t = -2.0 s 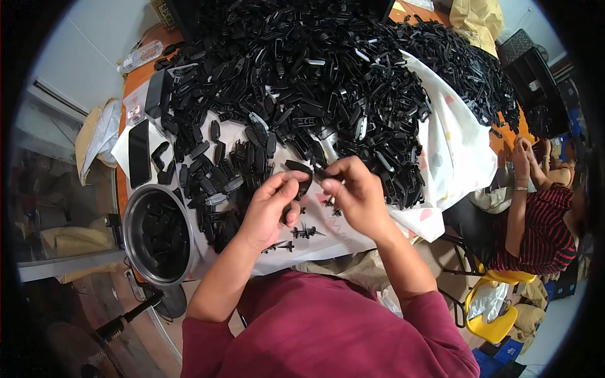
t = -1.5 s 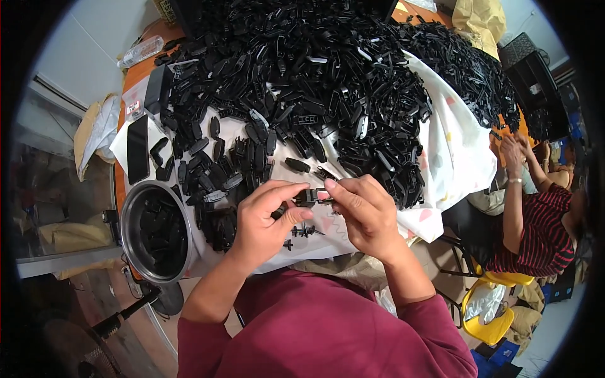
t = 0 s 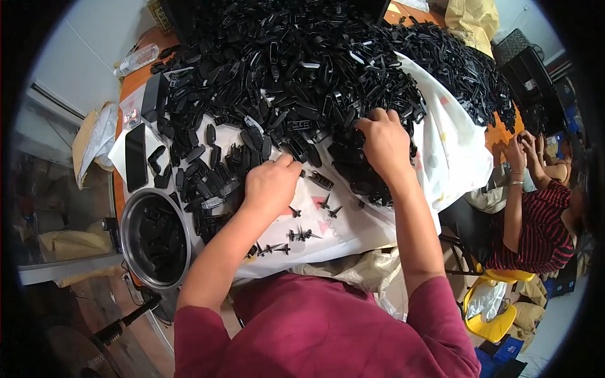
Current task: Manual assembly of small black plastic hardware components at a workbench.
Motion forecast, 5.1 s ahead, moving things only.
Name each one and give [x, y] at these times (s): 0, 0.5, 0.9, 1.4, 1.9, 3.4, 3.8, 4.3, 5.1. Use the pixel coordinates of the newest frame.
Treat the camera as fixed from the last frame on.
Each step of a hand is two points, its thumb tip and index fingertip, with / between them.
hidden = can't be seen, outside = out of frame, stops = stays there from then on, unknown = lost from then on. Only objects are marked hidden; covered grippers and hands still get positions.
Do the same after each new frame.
black plastic clip body: hidden [279, 196] [280, 200] [274, 201] [281, 195] hidden [277, 246] hidden hidden
black plastic clip body: [300, 172] [296, 171] [296, 177] [282, 174] [290, 166] [304, 180] [291, 220] [167, 234] hidden
black plastic clip frame: hidden hidden hidden hidden [338, 116] [320, 183] [299, 224] hidden hidden
left hand: [291, 176]/[290, 173] [297, 175]/[294, 161] [298, 177]/[294, 162] [282, 171]/[280, 161] [294, 167]/[292, 154] [309, 191]/[305, 165] [279, 218]/[286, 207] [170, 232]/[162, 223] [294, 205]/[293, 184]
right hand: [369, 133]/[362, 127] [339, 139]/[347, 128] [339, 129]/[340, 113] [317, 127]/[330, 121] [343, 122]/[339, 114] [322, 184]/[322, 182] [290, 233]/[297, 218] [293, 203]/[301, 190] [315, 189]/[310, 184]

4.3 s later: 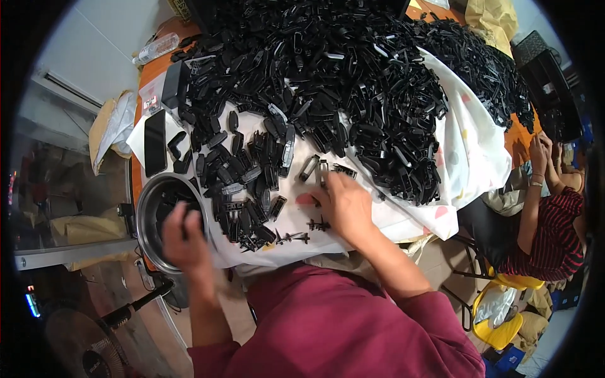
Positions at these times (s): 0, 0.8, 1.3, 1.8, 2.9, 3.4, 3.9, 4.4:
black plastic clip body: hidden [315, 181] [315, 191] [318, 195] [286, 186] [290, 209] [292, 206] [303, 211]
black plastic clip frame: [323, 171] [331, 178] [332, 193] [328, 197] hidden hidden hidden hidden
black plastic clip frame: [309, 168] [309, 168] [309, 168] [309, 168] [327, 183] [330, 204] [327, 208] [331, 189]
black plastic clip body: hidden hidden hidden hidden [310, 181] [317, 201] [318, 195] [322, 184]
left hand: [190, 215]/[182, 206] [319, 193]/[318, 172] [318, 204]/[314, 180] [310, 204]/[307, 186] [321, 195]/[313, 171] [324, 215]/[314, 189] [311, 192]/[314, 179] [304, 175]/[312, 168]
right hand: [317, 192]/[326, 179] [341, 178]/[336, 173] [345, 188]/[345, 191] [327, 200]/[328, 198] [333, 187]/[328, 178] [337, 193]/[339, 197] [332, 202]/[329, 194] [326, 199]/[334, 183]

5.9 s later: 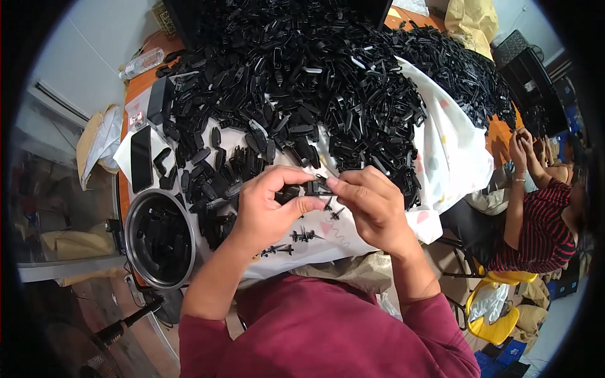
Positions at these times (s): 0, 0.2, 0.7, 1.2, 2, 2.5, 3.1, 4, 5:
black plastic clip body: [307, 189] [305, 192] [280, 212] hidden hidden hidden hidden hidden hidden
black plastic clip frame: [324, 187] [322, 195] [291, 216] hidden hidden hidden hidden hidden hidden
black plastic clip body: hidden hidden hidden hidden [308, 169] [308, 188] [318, 181] hidden hidden
black plastic clip frame: hidden hidden hidden hidden [325, 172] [323, 190] [326, 186] hidden hidden
black plastic clip body: hidden hidden hidden hidden hidden hidden hidden [289, 155] [305, 166]
left hand: [319, 203]/[306, 175] [314, 205]/[308, 183] [270, 218]/[268, 203] [231, 179]/[226, 157] [309, 185]/[311, 160] [310, 202]/[310, 184] [309, 184]/[311, 164] [291, 168]/[283, 164] [310, 172]/[312, 152]
right hand: [344, 197]/[335, 180] [337, 208]/[328, 189] [304, 223]/[303, 210] [340, 142]/[338, 136] [335, 184]/[332, 159] [339, 201]/[326, 183] [321, 194]/[317, 182] [339, 131]/[344, 123] [327, 181]/[331, 157]

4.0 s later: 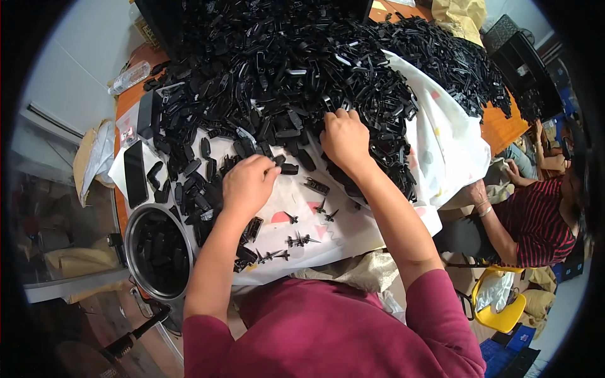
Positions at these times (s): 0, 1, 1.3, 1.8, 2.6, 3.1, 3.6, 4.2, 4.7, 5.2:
black plastic clip body: [278, 162] [290, 174] [298, 182] [303, 189] hidden hidden hidden hidden hidden hidden
black plastic clip frame: hidden [312, 175] [316, 183] [311, 194] hidden hidden hidden hidden hidden hidden
black plastic clip body: hidden hidden hidden hidden hidden [301, 164] [301, 181] [308, 192] [306, 188] [276, 178]
black plastic clip frame: hidden hidden hidden hidden [288, 186] [332, 171] [320, 169] [322, 192] [316, 192] hidden
left hand: [281, 175]/[273, 171] [296, 180]/[297, 159] [301, 196]/[298, 162] [303, 200]/[304, 179] [282, 162]/[282, 150] [312, 162]/[306, 163] [309, 197]/[304, 173] [311, 208]/[309, 178] [306, 194]/[303, 173] [289, 179]/[287, 170]
right hand: [327, 132]/[332, 124] [315, 187]/[317, 163] [327, 195]/[322, 173] [323, 204]/[315, 185] [301, 195]/[297, 183] [336, 182]/[336, 164] [336, 180]/[330, 163] [341, 184]/[334, 186] [314, 196]/[320, 191] [335, 124]/[346, 121]

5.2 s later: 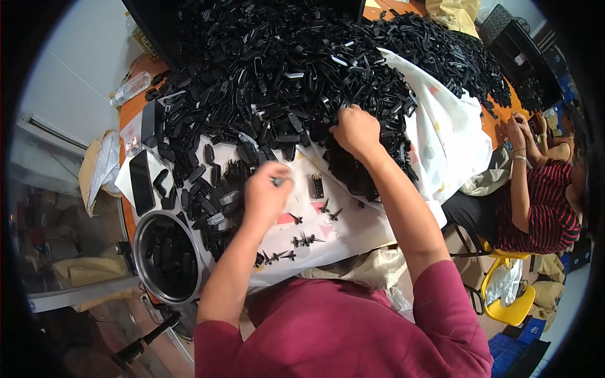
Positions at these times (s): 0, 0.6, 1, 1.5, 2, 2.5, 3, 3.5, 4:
black plastic clip body: [278, 180] [295, 206] [294, 211] [293, 217] [292, 225] hidden hidden hidden hidden
black plastic clip body: [316, 186] [305, 169] [304, 170] [300, 184] [302, 186] [161, 238] hidden hidden hidden
black plastic clip frame: hidden [331, 146] [319, 156] [314, 182] [313, 189] hidden hidden hidden hidden
black plastic clip body: hidden hidden hidden hidden hidden hidden hidden [282, 181] [284, 203]
black plastic clip frame: hidden hidden hidden hidden hidden hidden [297, 149] [303, 169] [299, 201]
left hand: [290, 181]/[288, 173] [309, 180]/[305, 166] [305, 179]/[298, 164] [303, 193]/[297, 176] [298, 193]/[298, 177] [174, 232]/[167, 224] [269, 172]/[259, 162] [291, 199]/[283, 167] [293, 214]/[286, 193]
right hand: [334, 125]/[345, 121] [335, 149]/[336, 139] [328, 157]/[327, 158] [323, 173]/[325, 179] [304, 196]/[312, 188] [294, 170]/[297, 161] [300, 158]/[300, 142] [314, 177]/[307, 159] [324, 208]/[301, 193]

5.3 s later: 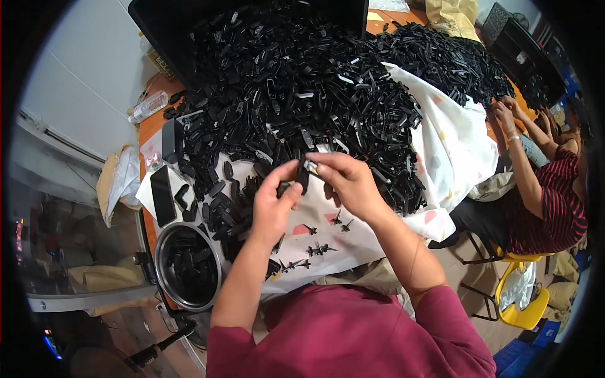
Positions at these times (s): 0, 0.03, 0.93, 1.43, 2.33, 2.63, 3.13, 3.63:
black plastic clip body: [302, 176] [302, 183] [281, 243] hidden hidden hidden hidden hidden
black plastic clip frame: [313, 167] [314, 171] [293, 245] hidden hidden hidden hidden hidden
black plastic clip body: hidden hidden hidden hidden [300, 199] [302, 190] [303, 197] [307, 212]
black plastic clip frame: hidden hidden hidden hidden [323, 168] [310, 178] [316, 194] [320, 211]
left hand: [299, 184]/[297, 168] [301, 189]/[298, 171] [275, 245]/[274, 237] [245, 215]/[242, 201] [310, 207]/[307, 188] [308, 198]/[301, 183] [305, 205]/[299, 186] [307, 222]/[304, 204]
right hand: [319, 168]/[310, 158] [319, 172]/[312, 163] [306, 249]/[305, 232] [337, 151]/[333, 145] [330, 170]/[331, 161] [321, 177]/[316, 168] [321, 192]/[311, 186] [325, 208]/[313, 201]

